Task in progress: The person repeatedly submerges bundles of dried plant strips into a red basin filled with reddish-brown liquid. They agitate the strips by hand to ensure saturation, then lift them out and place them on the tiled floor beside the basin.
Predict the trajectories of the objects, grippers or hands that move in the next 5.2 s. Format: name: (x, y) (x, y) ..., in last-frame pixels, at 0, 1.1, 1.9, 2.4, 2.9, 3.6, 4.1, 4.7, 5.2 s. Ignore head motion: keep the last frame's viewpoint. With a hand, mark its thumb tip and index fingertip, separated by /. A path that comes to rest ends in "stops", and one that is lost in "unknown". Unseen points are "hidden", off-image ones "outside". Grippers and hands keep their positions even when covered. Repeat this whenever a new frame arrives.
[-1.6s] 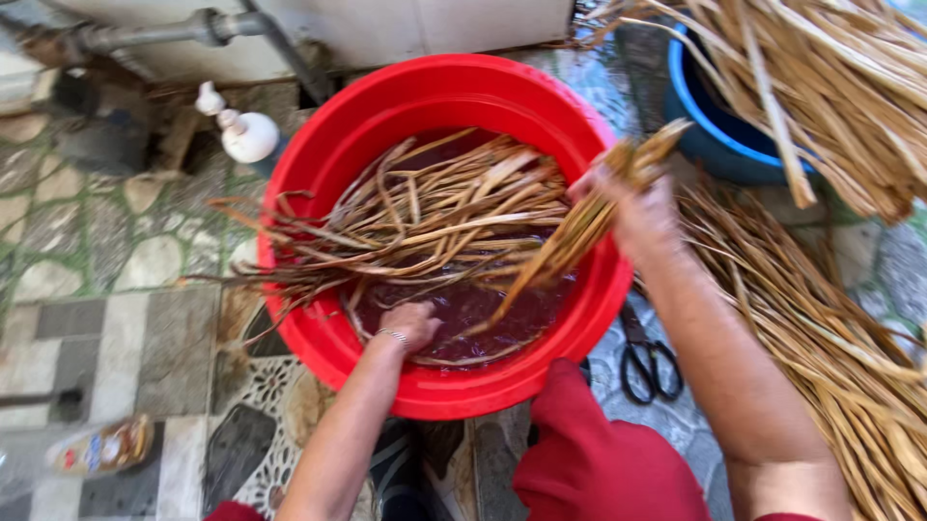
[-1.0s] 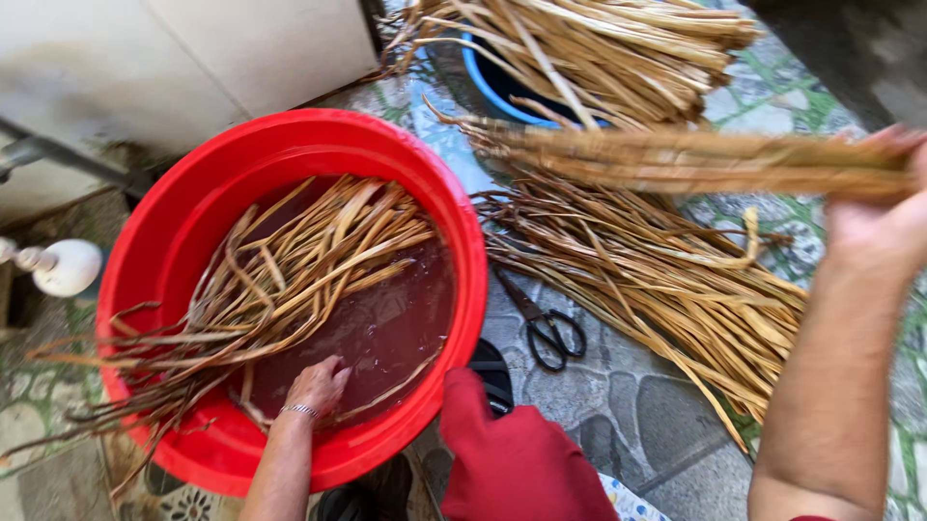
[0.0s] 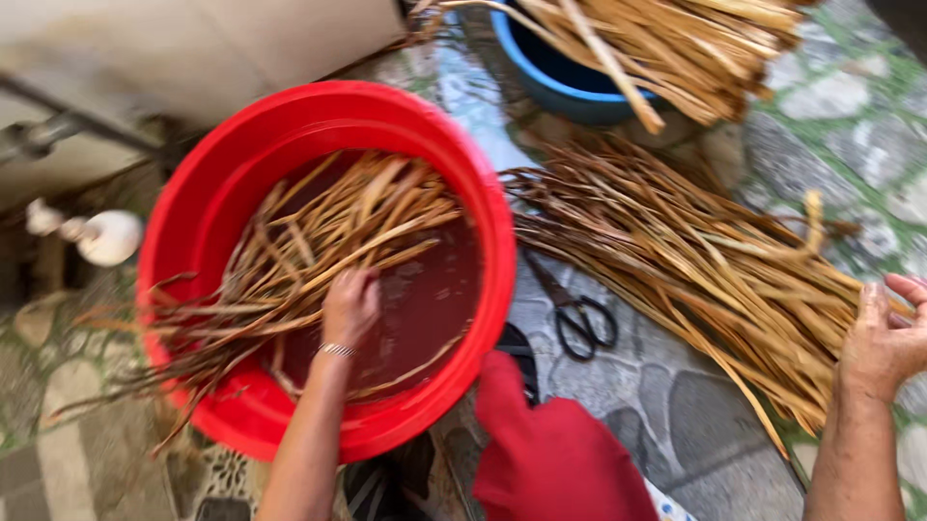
large bundle of dried plant strips: (311, 260) (332, 307) (355, 297) (130, 265) (269, 324) stops
small bundle of dried plant strips: hidden hidden hidden hidden hidden hidden (302, 265) (318, 239) (321, 256)
left hand: (374, 282)/(373, 274) (284, 259)/(240, 253) (366, 298)/(353, 284) (182, 243)/(150, 207) (361, 321)/(321, 250) (342, 315)/(320, 272) (315, 287)/(325, 280) (335, 287)/(331, 275) (330, 239)/(336, 237)
right hand: (865, 290)/(886, 283) (370, 365)/(386, 347) (363, 245)/(358, 254) (344, 303)/(353, 274) (404, 311)/(374, 269) (405, 271)/(397, 269) (309, 219)/(326, 196) (313, 205)/(318, 189) (322, 200)/(302, 198)

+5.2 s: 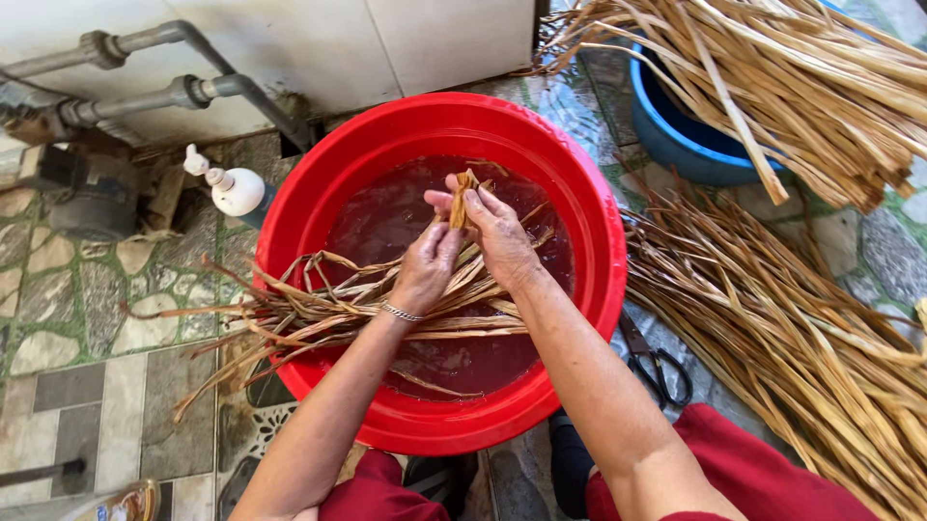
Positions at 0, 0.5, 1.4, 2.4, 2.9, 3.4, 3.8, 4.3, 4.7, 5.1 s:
small bundle of dried plant strips: (446, 246) (451, 258) (512, 246) (551, 277) (536, 317) (529, 308) (517, 315) (483, 305) (492, 298) (497, 274)
left hand: (458, 232)/(461, 231) (458, 238)/(460, 247) (502, 255)/(506, 272) (439, 342)/(429, 345) (509, 331)/(478, 325) (476, 320)/(476, 312) (468, 279)/(451, 262) (471, 250)/(470, 267) (478, 254)/(485, 276) (486, 283)/(493, 301)
right hand: (470, 194)/(448, 187) (457, 211)/(447, 217) (619, 70)/(605, 70) (811, 109)/(788, 110) (554, 215)/(553, 202) (550, 211)/(541, 219) (500, 245)/(502, 230) (469, 227)/(458, 229) (481, 209)/(478, 220) (543, 167)/(539, 173)

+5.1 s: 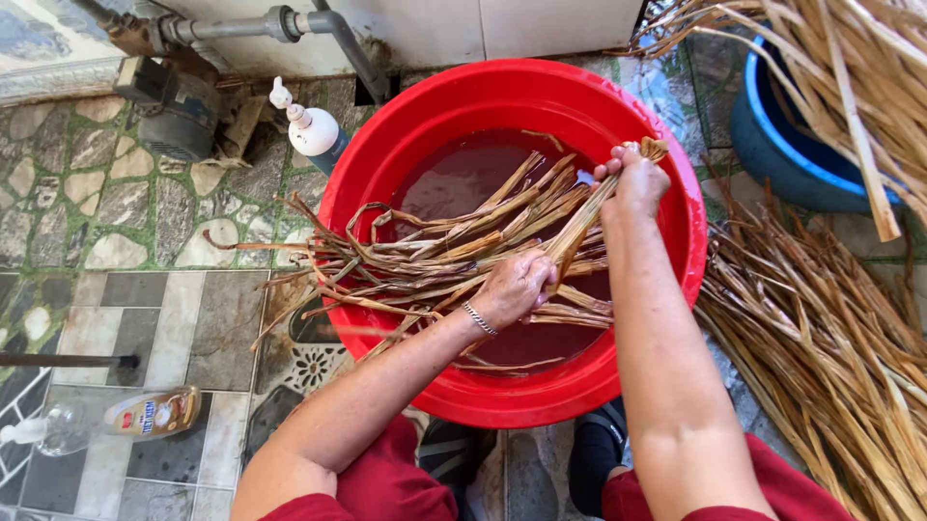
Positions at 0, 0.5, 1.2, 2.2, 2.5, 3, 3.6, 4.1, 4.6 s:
large bundle of dried plant strips: (442, 260) (442, 260) (442, 260) (442, 260) (442, 260) (442, 260) (457, 262) (432, 288) (446, 281)
small bundle of dried plant strips: (558, 253) (600, 264) (640, 284) (544, 316) (526, 292) (600, 248) (540, 297) (558, 361) (529, 294)
left hand: (548, 260)/(552, 280) (536, 321)/(531, 326) (465, 281)/(445, 292) (496, 215)/(503, 225) (525, 230)/(526, 244) (515, 303)/(509, 310) (470, 242)/(471, 238) (464, 282)/(464, 279) (521, 196)/(519, 192)
right hand: (628, 148)/(622, 153) (782, 131)/(772, 132) (753, 86)/(741, 101) (510, 192)/(511, 192) (585, 155)/(571, 164) (791, 119)/(770, 127) (563, 189)/(561, 196) (517, 282)/(517, 280) (529, 177)/(521, 175)

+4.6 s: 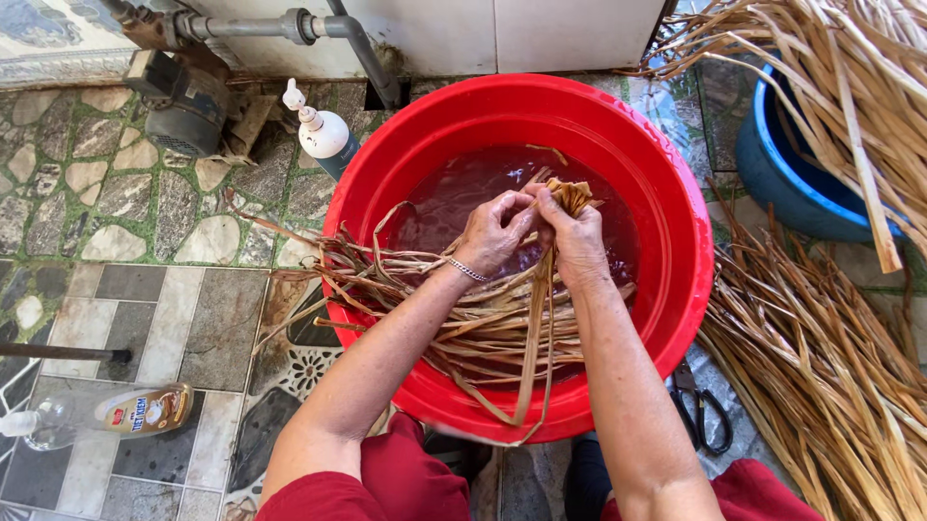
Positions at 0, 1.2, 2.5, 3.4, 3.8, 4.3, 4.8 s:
large bundle of dried plant strips: (449, 307) (449, 307) (467, 261) (455, 289) stops
small bundle of dried plant strips: (539, 311) (611, 265) (554, 327) (544, 291) (524, 290) (522, 298) (561, 258)
left hand: (535, 212)/(532, 208) (546, 307)/(536, 312) (497, 223)/(485, 215) (497, 275)/(501, 271) (509, 231)/(512, 244) (524, 239)/(522, 258) (545, 274)/(534, 274)
right hand: (545, 195)/(536, 193) (763, 155)/(764, 156) (536, 231)/(532, 221) (552, 197)/(555, 200) (518, 212)/(506, 201) (553, 196)/(541, 200) (616, 168)/(609, 171)

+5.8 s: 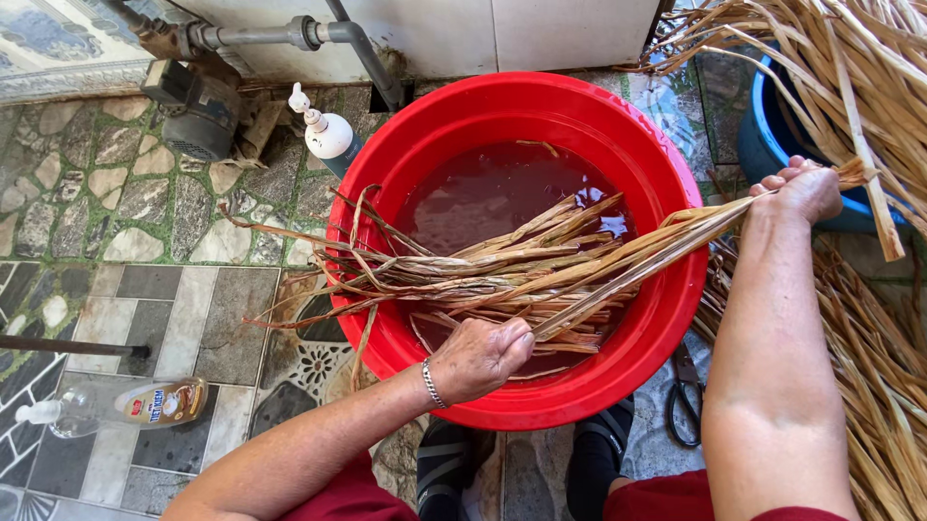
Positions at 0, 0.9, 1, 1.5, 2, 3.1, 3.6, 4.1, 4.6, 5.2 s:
large bundle of dried plant strips: (471, 278) (452, 271) (458, 282) (469, 285) (469, 285) (469, 285) (465, 290) (472, 292) (448, 280) (448, 280)
small bundle of dried plant strips: (637, 260) (567, 296) (565, 309) (563, 290) (550, 292) (595, 242) (598, 259) (544, 307) (532, 291) (510, 283)
left hand: (531, 342)/(521, 347) (502, 233)/(496, 225) (503, 243)/(500, 241) (476, 219)/(478, 221) (512, 280)/(509, 268) (535, 283)/(530, 289) (470, 324)/(460, 319) (514, 258)/(514, 254) (494, 236)/(500, 240) (503, 226)/(504, 223)
right hand: (807, 167)/(802, 162) (551, 212)/(557, 212) (539, 235)/(539, 226) (551, 202)/(554, 207) (530, 215)/(539, 213) (678, 146)/(675, 154) (646, 140)/(652, 159) (561, 239)/(566, 237) (561, 197)/(560, 195) (508, 200)/(501, 195)

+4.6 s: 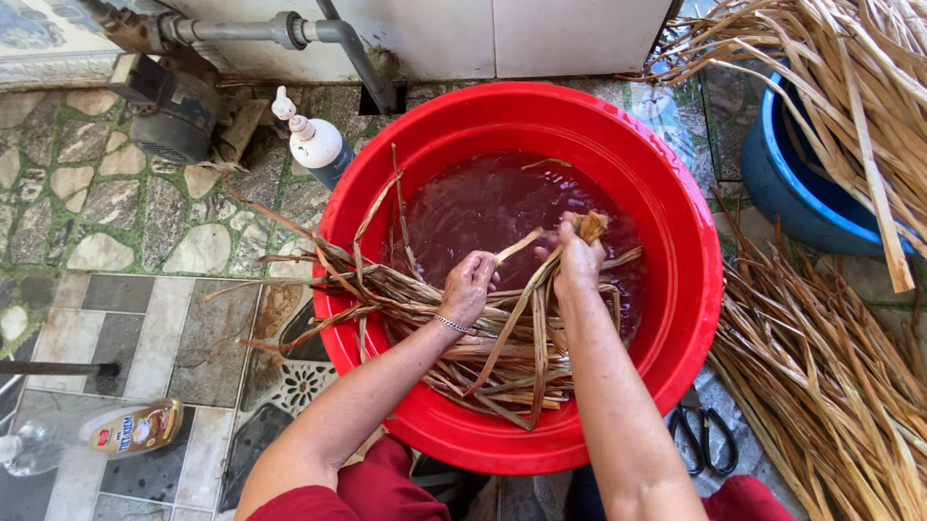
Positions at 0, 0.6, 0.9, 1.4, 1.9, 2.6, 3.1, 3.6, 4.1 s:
small bundle of dried plant strips: (532, 318) (508, 317) (505, 315) (608, 265) (626, 200) (528, 291) (550, 187) outside (900, 474)
left hand: (493, 261)/(499, 265) (504, 255)/(504, 250) (505, 251)/(498, 255) (502, 335)/(493, 340) (440, 277)/(434, 216) (501, 347)/(489, 298) (479, 299)/(467, 242) (470, 288)/(451, 226) (449, 341)/(464, 288)
right hand: (563, 222)/(561, 218) (510, 229)/(503, 223) (517, 219)/(512, 220) (753, 151)/(747, 158) (846, 84)/(815, 78) (554, 248)/(561, 236) (580, 107)/(618, 83) outside outside

